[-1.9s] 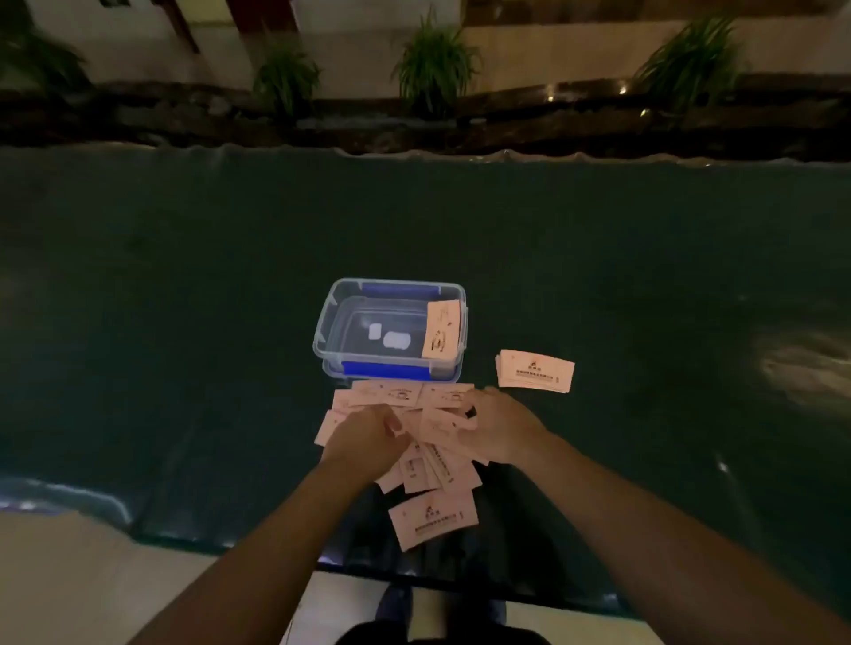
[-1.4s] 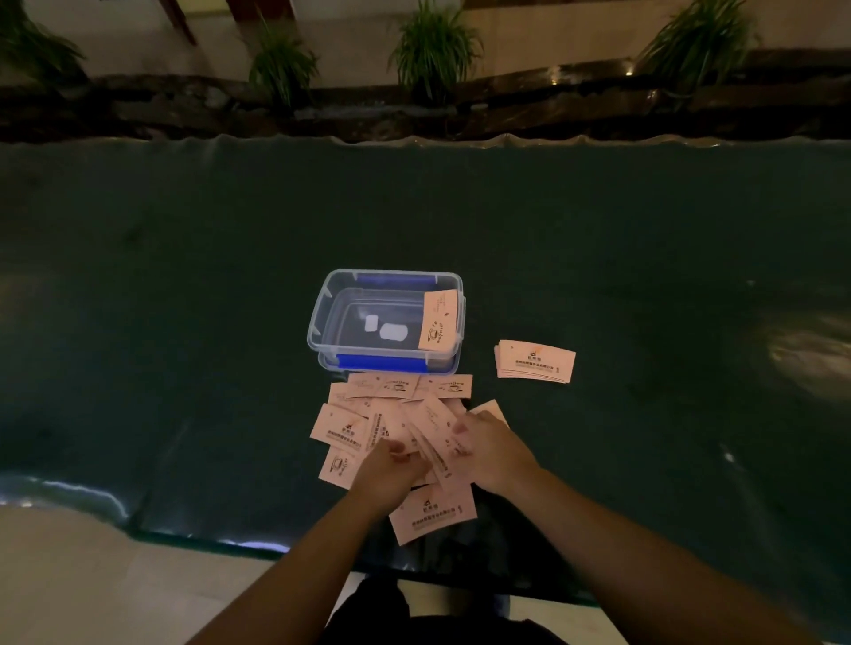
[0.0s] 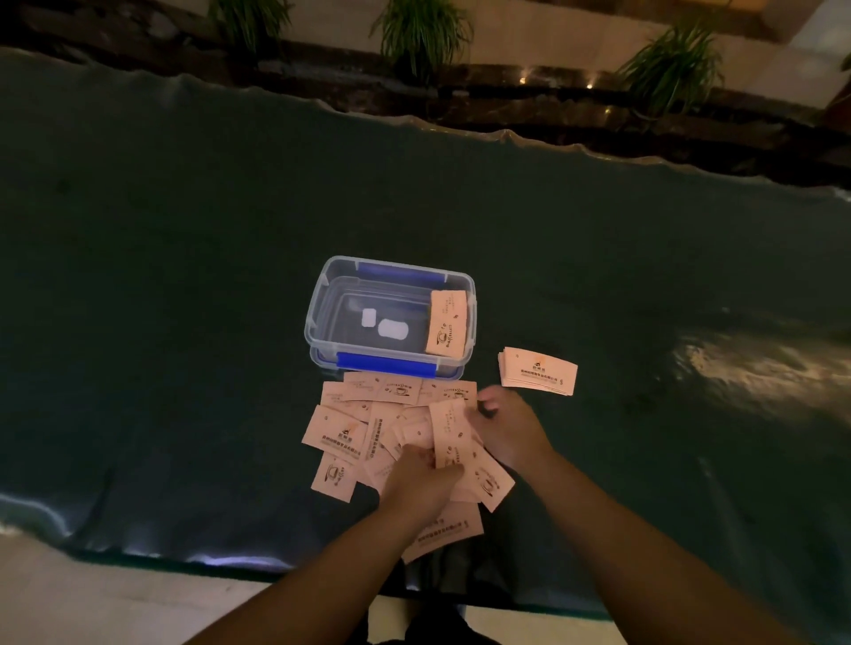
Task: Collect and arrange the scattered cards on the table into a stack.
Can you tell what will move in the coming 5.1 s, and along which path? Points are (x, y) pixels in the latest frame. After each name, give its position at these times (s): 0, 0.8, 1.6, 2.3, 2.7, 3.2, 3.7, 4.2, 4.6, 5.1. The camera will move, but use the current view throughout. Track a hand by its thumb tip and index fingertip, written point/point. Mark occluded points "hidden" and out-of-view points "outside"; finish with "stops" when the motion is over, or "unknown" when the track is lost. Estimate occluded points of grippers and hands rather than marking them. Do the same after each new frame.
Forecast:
bunch of pink cards: (439, 436) (423, 429) (451, 451) (486, 449) (469, 439) (456, 436) (496, 436) (459, 444) (477, 453) (502, 467)
left hand: (452, 459)/(440, 451) (373, 390)/(377, 396) (456, 469)/(454, 463) (466, 468)/(467, 448) (432, 451)/(411, 405) (452, 496)/(403, 417) (449, 490)/(402, 410) (427, 454)/(406, 406) (436, 438)/(443, 426) (463, 445)/(461, 439)
right hand: (466, 406)/(472, 398) (429, 387)/(441, 388) (468, 472)/(496, 444) (501, 470)/(498, 456) (497, 454)/(481, 429) (474, 452)/(457, 399) (499, 433)/(493, 414) (446, 438)/(460, 410) (477, 446)/(478, 423) (502, 463)/(501, 434)

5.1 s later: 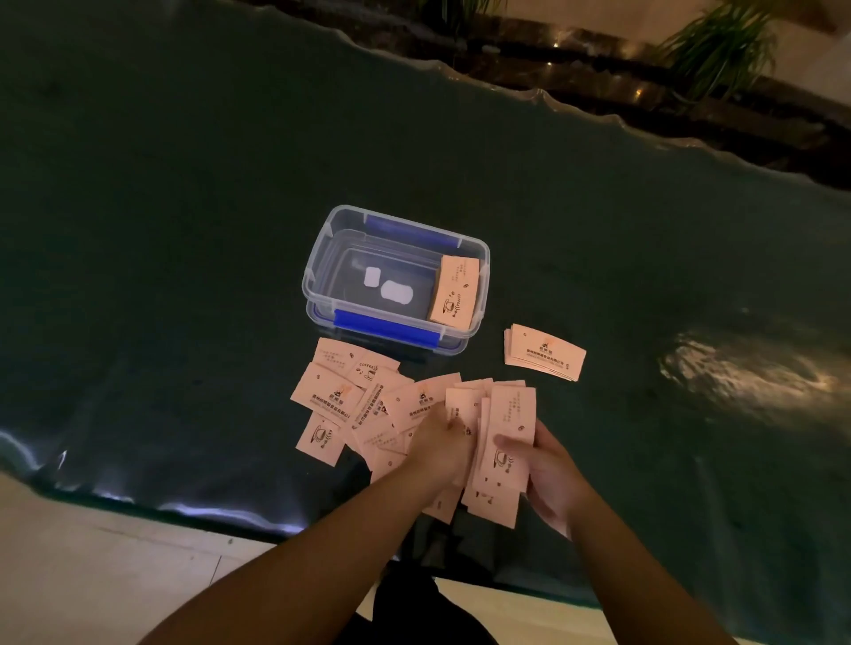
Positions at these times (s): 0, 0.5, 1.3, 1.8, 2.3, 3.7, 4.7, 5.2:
bunch of pink cards: (495, 446) (508, 434) (518, 439) (450, 415) (426, 436) (408, 454) (416, 413) (376, 394)
left hand: (457, 419)/(455, 412) (456, 396)/(468, 407) (426, 420)/(406, 367) (416, 488)/(371, 412) (400, 477)/(369, 446) (387, 465)/(388, 438) (402, 434)/(413, 424) (314, 410)/(275, 395)
right hand: (496, 442)/(498, 412) (510, 433)/(507, 407) (509, 437)/(511, 408) (447, 433)/(439, 390) (427, 447)/(417, 400) (411, 485)/(398, 428) (406, 416)/(425, 400) (362, 398)/(364, 360)

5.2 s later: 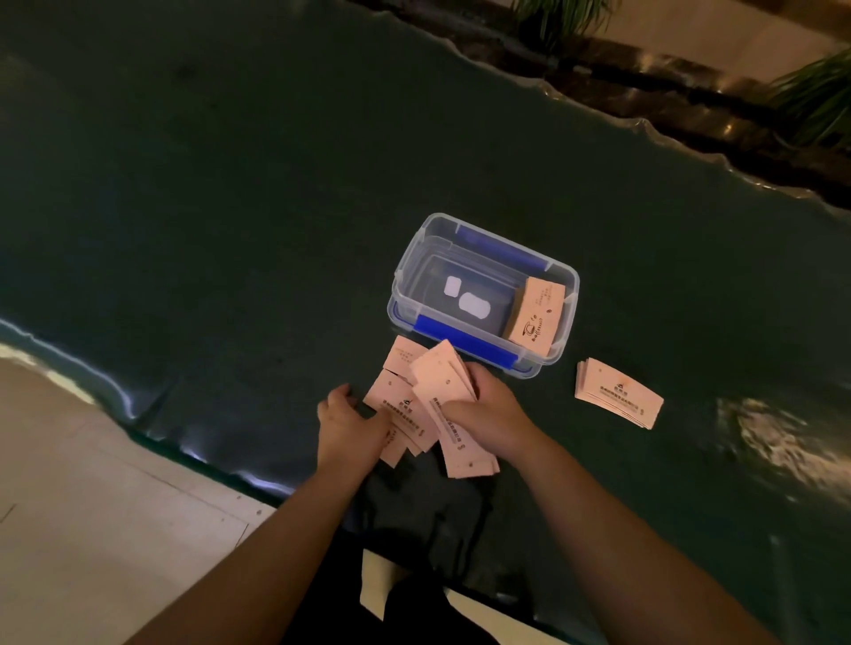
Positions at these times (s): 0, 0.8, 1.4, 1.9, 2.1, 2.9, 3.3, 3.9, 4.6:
bunch of pink cards: (449, 406) (462, 399) (434, 397) (438, 404) (458, 420) (492, 451) (489, 455) (496, 461) (448, 460)
left hand: (383, 409)/(345, 386) (391, 380)/(384, 374) (389, 383)/(375, 361) (406, 362)/(404, 349) (422, 373)/(432, 359) (421, 441)/(385, 413) (416, 443)/(389, 415) (387, 459)/(397, 405) (408, 423)/(403, 398)
right hand: (435, 408)/(441, 370) (462, 387)/(453, 366) (423, 399)/(423, 362) (428, 402)/(435, 353) (459, 410)/(470, 361) (500, 436)/(505, 409) (496, 439)/(502, 411) (506, 444)/(515, 417) (462, 441)/(463, 424)

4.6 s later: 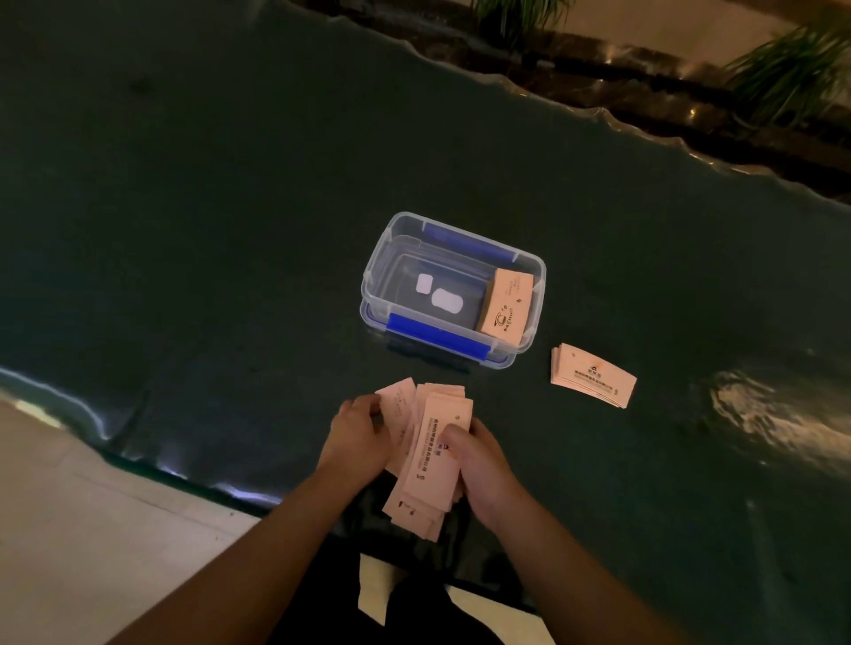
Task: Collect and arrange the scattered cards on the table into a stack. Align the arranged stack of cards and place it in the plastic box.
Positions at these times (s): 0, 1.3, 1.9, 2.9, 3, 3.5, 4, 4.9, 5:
bunch of pink cards: (429, 455) (415, 382) (630, 380) (601, 369) (600, 368) (602, 391) (634, 379) (637, 391) (619, 393)
left hand: (387, 421)/(382, 398) (417, 351)/(438, 359) (627, 377)/(588, 355) (610, 363)/(570, 360) (604, 360)/(582, 363) (605, 389)/(588, 385) (644, 384)/(585, 326) (647, 442)/(627, 343) (633, 445)/(606, 335)
right hand: (442, 435)/(442, 418) (437, 353)/(432, 341) (670, 390)/(670, 380) (622, 367)/(623, 367) (622, 367)/(619, 364) (625, 394)/(615, 387) (651, 418)/(634, 387) (613, 431)/(636, 364) (603, 438)/(627, 367)

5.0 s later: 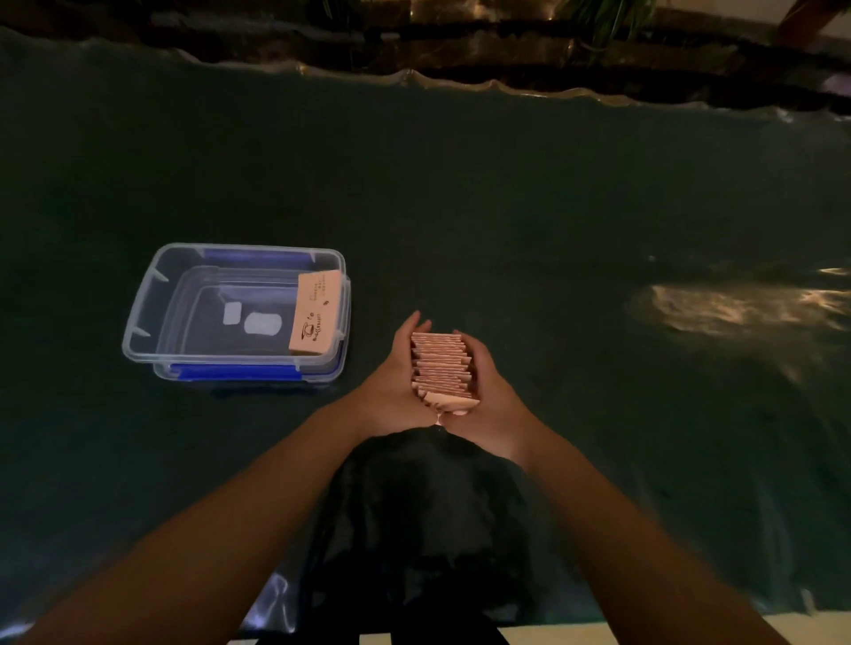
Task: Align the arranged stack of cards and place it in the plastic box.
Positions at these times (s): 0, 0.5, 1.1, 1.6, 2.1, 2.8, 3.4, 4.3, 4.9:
bunch of pink cards: (443, 371) (441, 369) (434, 369) (425, 366) (427, 358) (450, 353) (445, 378) (444, 374) (444, 365)
left hand: (459, 423)/(419, 313) (460, 414)/(431, 330) (448, 412)/(429, 328) (443, 407)/(430, 338) (433, 403)/(423, 330) (439, 397)/(426, 324) (431, 422)/(407, 327) (433, 407)/(412, 338) (435, 408)/(413, 339)
right hand: (434, 425)/(452, 339) (431, 412)/(453, 336) (424, 411)/(450, 329) (426, 408)/(434, 315) (435, 395)/(479, 320) (465, 405)/(481, 341) (461, 418)/(492, 341) (454, 408)/(479, 353) (453, 405)/(471, 352)

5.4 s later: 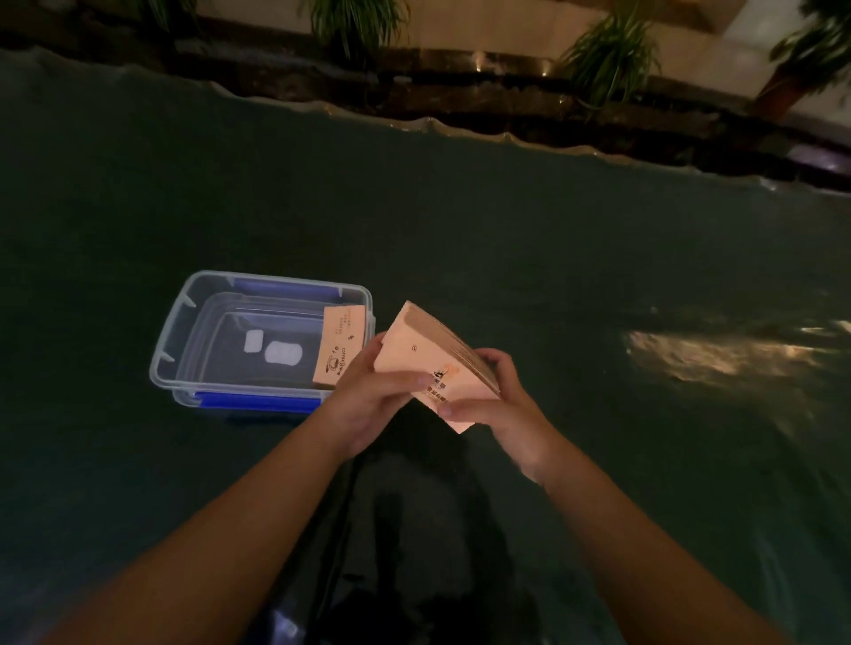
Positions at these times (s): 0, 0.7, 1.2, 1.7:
bunch of pink cards: (433, 364) (271, 291) (274, 332) (278, 333)
left hand: (430, 389)/(420, 345) (253, 292)/(263, 277) (270, 316)/(283, 318) (271, 319)/(285, 311)
right hand: (439, 422)/(461, 361) (272, 290)/(292, 279) (274, 321)/(293, 326) (271, 341)/(271, 344)

